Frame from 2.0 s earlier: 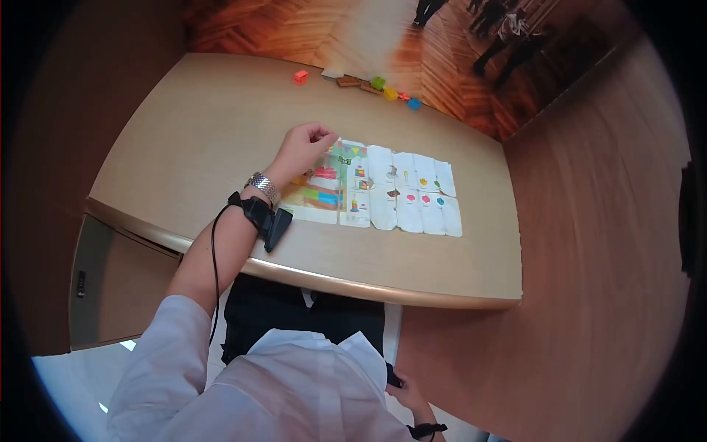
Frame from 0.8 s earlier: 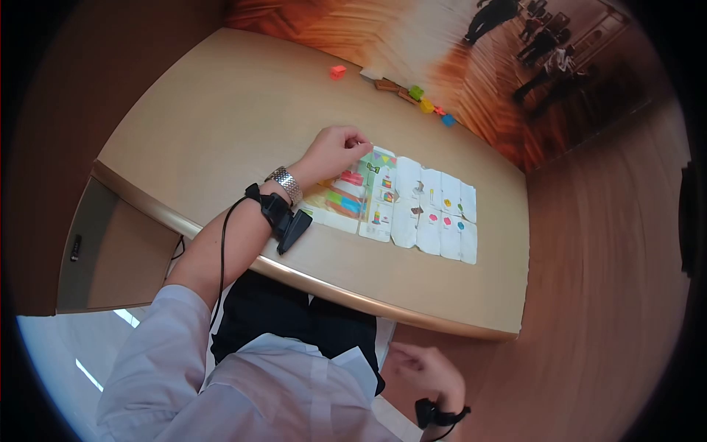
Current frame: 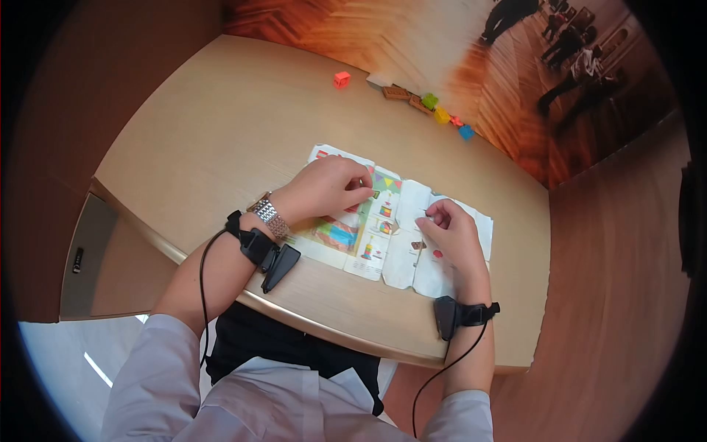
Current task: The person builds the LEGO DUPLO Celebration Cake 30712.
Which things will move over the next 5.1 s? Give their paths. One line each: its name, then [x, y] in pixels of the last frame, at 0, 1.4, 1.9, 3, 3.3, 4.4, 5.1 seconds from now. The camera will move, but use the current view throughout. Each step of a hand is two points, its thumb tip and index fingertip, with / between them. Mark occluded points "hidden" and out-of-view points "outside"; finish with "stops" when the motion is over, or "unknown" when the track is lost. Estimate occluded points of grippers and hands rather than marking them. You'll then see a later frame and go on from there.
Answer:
left hand: [371, 194]/[364, 192] [377, 191]/[376, 178] [375, 192]/[377, 178] [379, 189]/[380, 174] [378, 186]/[381, 171] [376, 180]/[379, 163] [374, 174]/[376, 158]
right hand: [420, 220]/[429, 217] [427, 199]/[434, 203] [429, 197]/[435, 201] [431, 196]/[437, 200] [434, 194]/[438, 196] [409, 166]/[414, 172] [409, 137]/[412, 140]

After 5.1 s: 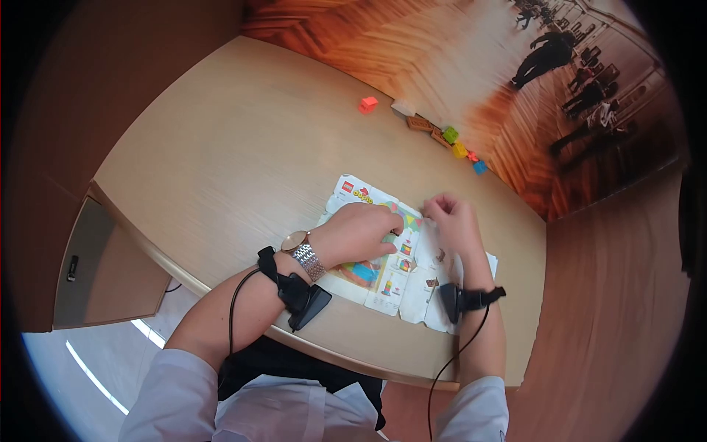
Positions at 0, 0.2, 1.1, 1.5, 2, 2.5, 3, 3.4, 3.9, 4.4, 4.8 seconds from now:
tan flat DUPLO plate: [441, 139] [441, 139] [429, 208] [377, 318] [387, 322] [380, 340] [378, 340] [376, 338] [375, 339] [375, 337] [375, 333]
blue DUPLO brick: [479, 167] [479, 167] [479, 167] [479, 167] [479, 167] [468, 166] [432, 194] [424, 193] [416, 190] [407, 189] [411, 198]
left hand: [392, 245]/[394, 229] [389, 245]/[392, 228] [381, 241]/[383, 227] [393, 246]/[392, 237] [378, 347]/[386, 324] [367, 350]/[377, 333] [364, 349]/[374, 334] [363, 352]/[376, 334] [362, 352]/[375, 334] [362, 351]/[374, 332] [362, 345]/[378, 317]
right hand: [423, 204]/[425, 205] [430, 160]/[438, 145] [437, 208]/[435, 202] [389, 322]/[386, 308] [449, 252]/[454, 236] [467, 179]/[476, 156] [447, 209]/[453, 181] [428, 211]/[427, 188] [423, 206]/[424, 184] [414, 204]/[418, 177] [411, 212]/[415, 188]

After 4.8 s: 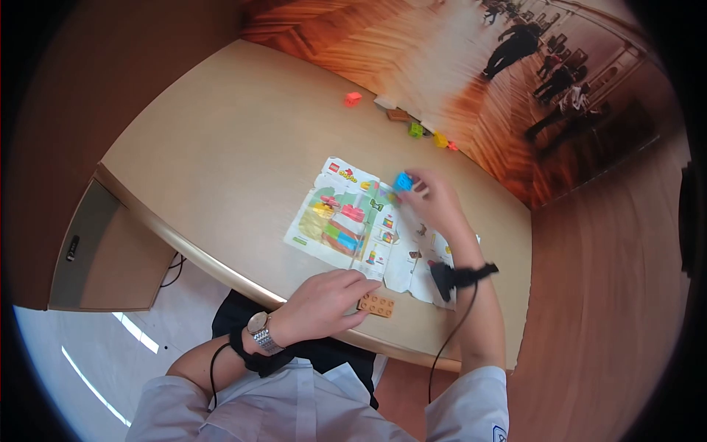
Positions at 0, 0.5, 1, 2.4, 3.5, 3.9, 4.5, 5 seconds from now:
blue DUPLO brick: [403, 182] [375, 299] [373, 297] [372, 304] stops
coral square DUPLO brick: [352, 98] [352, 98] [352, 98] [352, 98] [390, 235] [390, 305] stops
right hand: [403, 195]/[406, 173] [381, 309]/[382, 285] [376, 307]/[379, 282] [349, 118]/[352, 81] [392, 244]/[391, 221] [388, 316]/[390, 293] [382, 311]/[386, 288] [381, 316]/[383, 293]

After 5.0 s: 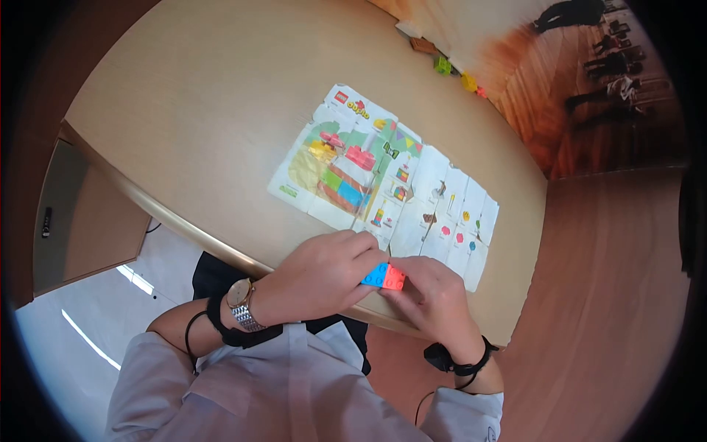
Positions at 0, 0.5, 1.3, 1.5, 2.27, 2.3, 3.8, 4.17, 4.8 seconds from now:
coral square DUPLO brick: [394, 280] [394, 282] [395, 286] [396, 285] [399, 291] [399, 292] [408, 275] [408, 279] [410, 273]
lime green DUPLO brick: [442, 65] [442, 65] [444, 140] [436, 217] [381, 284] [380, 284] [392, 274] stops
left hand: [371, 284]/[386, 260] [367, 287]/[374, 264] [369, 291]/[378, 269] [371, 292]/[384, 267] [371, 288]/[391, 235] [371, 288]/[391, 235] [374, 285]/[391, 255] stops
right hand: [386, 287]/[393, 261] [430, 92]/[449, 70] [450, 136]/[437, 120] [427, 235]/[428, 188] [367, 297]/[384, 261] [368, 297]/[385, 260] [439, 168]/[448, 150] [422, 254]/[420, 248] [410, 204]/[409, 205]

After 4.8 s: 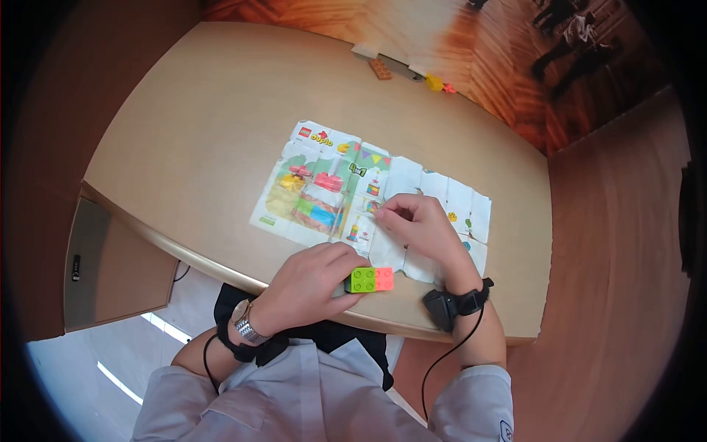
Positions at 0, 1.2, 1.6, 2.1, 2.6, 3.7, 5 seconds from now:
blue DUPLO brick: [348, 284] hidden hidden [358, 283] stops
lime green DUPLO brick: [362, 280] [369, 279] [371, 278] [373, 279] [362, 262] [364, 262] [376, 268]
left hand: [357, 291]/[363, 266] [365, 289]/[371, 261] [366, 288]/[371, 264] [364, 289]/[371, 264] [372, 284]/[366, 240] [374, 294]/[371, 237] [368, 291]/[364, 259]
right hand: [378, 213]/[382, 215] [384, 214]/[387, 215] [388, 220]/[388, 216] [387, 291]/[391, 264] [404, 138]/[407, 127] [403, 119]/[411, 98] [366, 279]/[377, 257]

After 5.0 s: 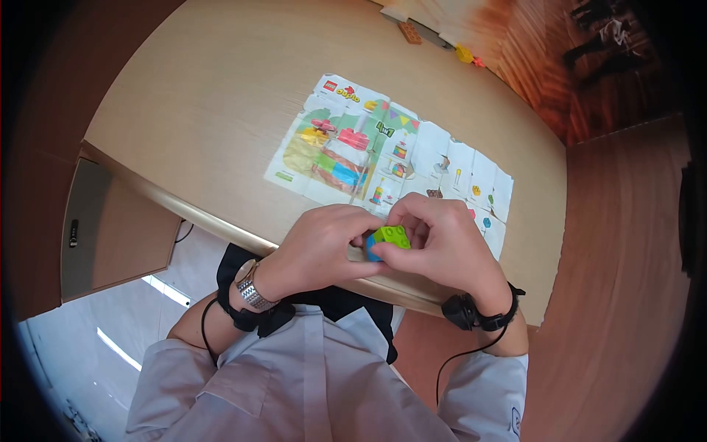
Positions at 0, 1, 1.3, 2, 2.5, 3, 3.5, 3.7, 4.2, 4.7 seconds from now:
lime green DUPLO brick: [392, 238] [405, 236] [408, 247] [387, 249] [381, 242] [388, 242] stops
left hand: [380, 262]/[379, 226] [380, 256]/[382, 227] [379, 257]/[384, 227] [376, 255]/[390, 211] [379, 255]/[390, 204] [379, 254]/[392, 213] [375, 255]/[388, 228] stops
right hand: [380, 248]/[395, 225] [403, 257]/[395, 217] [406, 270]/[402, 221] [389, 261]/[390, 225] [381, 258]/[383, 225] [426, 178]/[429, 160] [410, 66]/[430, 48] [409, 55]/[427, 32] [412, 54]/[425, 43] [414, 64]/[425, 51]

